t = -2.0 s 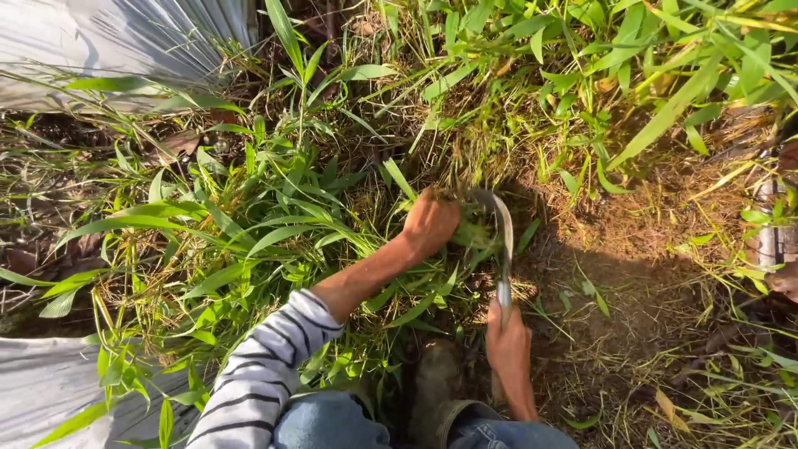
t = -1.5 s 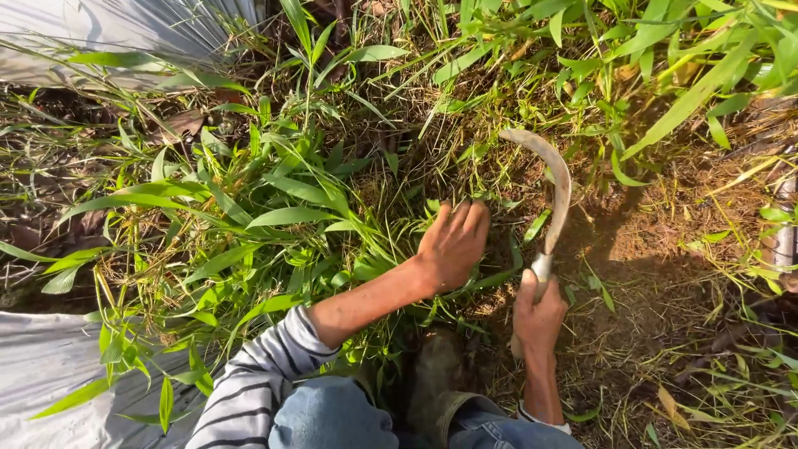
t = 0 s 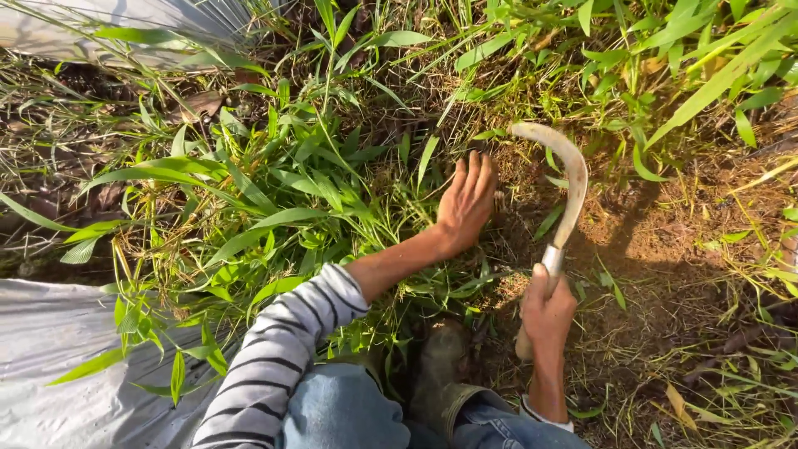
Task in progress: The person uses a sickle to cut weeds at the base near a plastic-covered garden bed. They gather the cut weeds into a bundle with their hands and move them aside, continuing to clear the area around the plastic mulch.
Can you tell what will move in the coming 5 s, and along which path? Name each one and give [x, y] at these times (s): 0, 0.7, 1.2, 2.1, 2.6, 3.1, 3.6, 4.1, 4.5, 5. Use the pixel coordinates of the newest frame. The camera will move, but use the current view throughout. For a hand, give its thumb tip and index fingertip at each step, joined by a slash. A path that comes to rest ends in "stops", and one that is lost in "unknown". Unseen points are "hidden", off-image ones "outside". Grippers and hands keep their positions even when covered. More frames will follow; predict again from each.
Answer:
sickle with wooden handle: [556, 247] [494, 189] [499, 230] [469, 257] [439, 289] [436, 288] [458, 257] [457, 248] [465, 242] [530, 247]
large bundle of leafy weeds: [268, 206] [268, 206] [268, 206] [277, 215] [264, 228] [264, 234] [264, 233] [255, 245] [246, 247] [314, 221]
left hand: [478, 201]/[493, 167] [434, 143]/[433, 117] [429, 174]/[434, 167] [381, 231]/[389, 231] [337, 260]/[341, 260] [325, 276]/[330, 274] [341, 267]/[340, 267] [326, 274]/[317, 284] [340, 338]/[350, 260] [346, 213]/[360, 179]
right hand: [539, 270]/[531, 283] [485, 204]/[491, 226] [489, 249]/[488, 270] [468, 271]/[462, 295] [442, 304]/[444, 330] [443, 309]/[442, 326] [447, 274]/[451, 295] [446, 276]/[451, 292] [457, 270]/[462, 276] [511, 277]/[511, 283]

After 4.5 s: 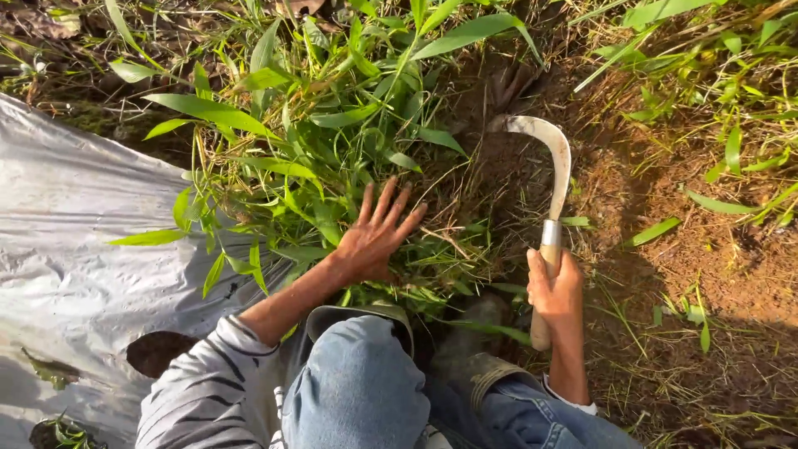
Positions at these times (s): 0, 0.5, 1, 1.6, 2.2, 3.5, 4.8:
sickle with wooden handle: [552, 224] [631, 253] [557, 213] [586, 260] [481, 123] [554, 173] [655, 253]
large bundle of leafy weeds: [330, 168] [398, 158] [371, 157] [384, 173] [392, 162] [410, 157] [453, 154]
left hand: [391, 282]/[424, 209] [433, 158]/[462, 124] [410, 227]/[429, 183] [443, 241]/[450, 237] [456, 310]/[476, 222] [407, 235]/[340, 184] [469, 223]/[419, 173]
right hand: [534, 251]/[535, 259] [596, 279]/[592, 283] [538, 251]/[543, 246] [586, 298]/[604, 293] [485, 159]/[511, 165] [548, 192]/[555, 216] [628, 272]/[635, 284]

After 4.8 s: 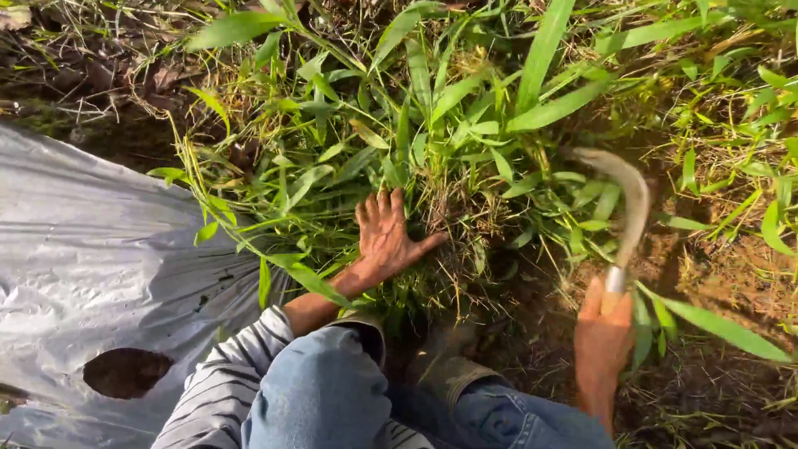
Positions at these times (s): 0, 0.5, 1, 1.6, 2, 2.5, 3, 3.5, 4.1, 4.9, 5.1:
sickle with wooden handle: [620, 267] [558, 272] [548, 303] hidden hidden hidden hidden hidden hidden outside outside
large bundle of leafy weeds: [430, 168] [435, 166] [457, 181] [557, 212] [632, 173] [145, 196] outside outside outside outside outside
left hand: [446, 237]/[396, 186] [451, 229]/[400, 180] [481, 202]/[445, 165] unknown
right hand: [596, 285]/[602, 296] [548, 283]/[562, 301] [526, 327]/[534, 344] unknown

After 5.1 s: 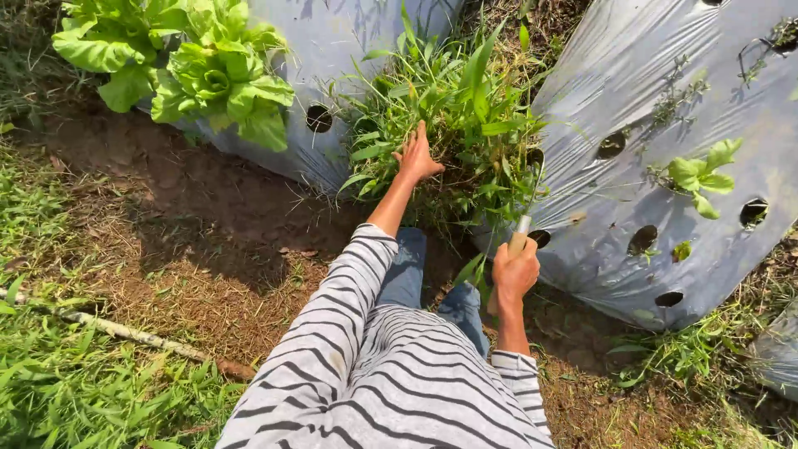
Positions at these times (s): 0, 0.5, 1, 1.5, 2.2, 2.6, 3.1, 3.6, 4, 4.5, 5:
sickle with wooden handle: [524, 223] [508, 229] [532, 311] [558, 420] outside outside outside outside [719, 407] [675, 363] [666, 393]
left hand: [443, 169]/[421, 121] [432, 206]/[424, 185] [479, 255]/[477, 238] [540, 350]/[541, 335] [608, 402]/[607, 387] [679, 433]/[674, 417] outside/[736, 448] outside/[761, 444] [690, 371]/[708, 370] [671, 345]/[679, 349] [665, 339]/[689, 346]
right hand: [504, 246]/[521, 241] [494, 255]/[509, 249] [516, 337]/[525, 332] [539, 437]/[548, 432] outside outside outside outside [711, 410]/[705, 415] [666, 368]/[666, 370] [652, 396]/[651, 397]

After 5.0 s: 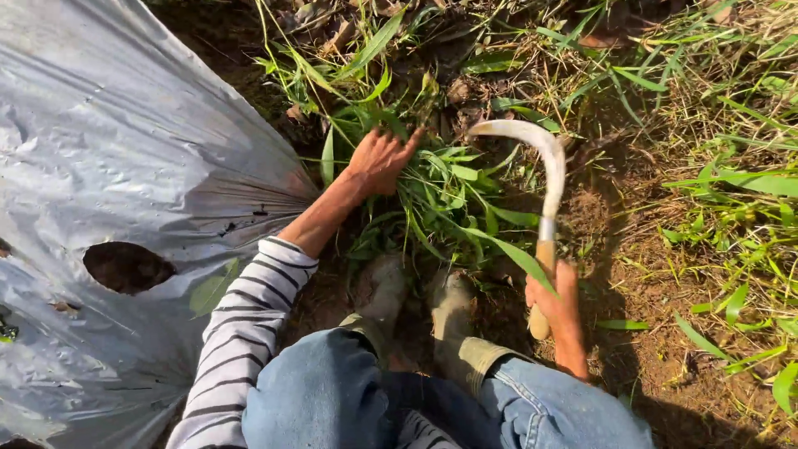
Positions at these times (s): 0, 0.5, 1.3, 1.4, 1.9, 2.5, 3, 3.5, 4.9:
sickle with wooden handle: [547, 224] [513, 252] [505, 254] [538, 239] [544, 235] [701, 156] [574, 232] [626, 155] [637, 99]
small bundle of green weeds: [418, 175] [438, 230] [446, 200] [442, 192] [445, 192] [456, 180] [459, 179] [447, 161] [447, 161]
left hand: [388, 183]/[423, 126] [412, 254]/[432, 230] [424, 210]/[459, 177] [422, 199]/[457, 167] [433, 217]/[468, 165] [450, 208]/[481, 153] [470, 225]/[506, 150] [568, 170]/[595, 133] [561, 55]/[558, 67]
right hand: [530, 272]/[532, 278] [513, 291]/[518, 291] [501, 282]/[503, 286] [520, 272]/[521, 281] [524, 267]/[524, 278] [656, 187]/[644, 191] [550, 258]/[554, 256] [584, 185]/[581, 191] [587, 136]/[578, 151]

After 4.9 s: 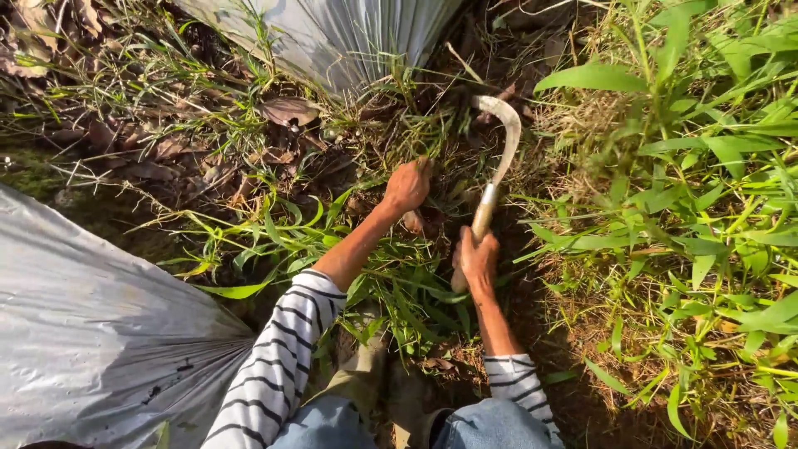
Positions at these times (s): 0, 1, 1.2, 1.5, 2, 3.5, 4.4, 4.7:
sickle with wooden handle: [491, 191] [487, 190] [519, 197] [490, 207] [533, 190] [514, 252] [504, 224] [520, 264]
left hand: [426, 167]/[429, 175] [433, 167]/[431, 175] [431, 168]/[426, 177] [428, 170]/[425, 176] [425, 182]/[423, 191] [409, 231]/[406, 236] [408, 224]/[416, 196] [406, 262]/[412, 248]
right hand: [464, 227]/[462, 239] [459, 228]/[456, 234] [476, 227]/[474, 235] [464, 250]/[460, 251] [481, 213]/[485, 218] [473, 289]/[477, 288] [469, 272]/[474, 269] [482, 307]/[486, 306]

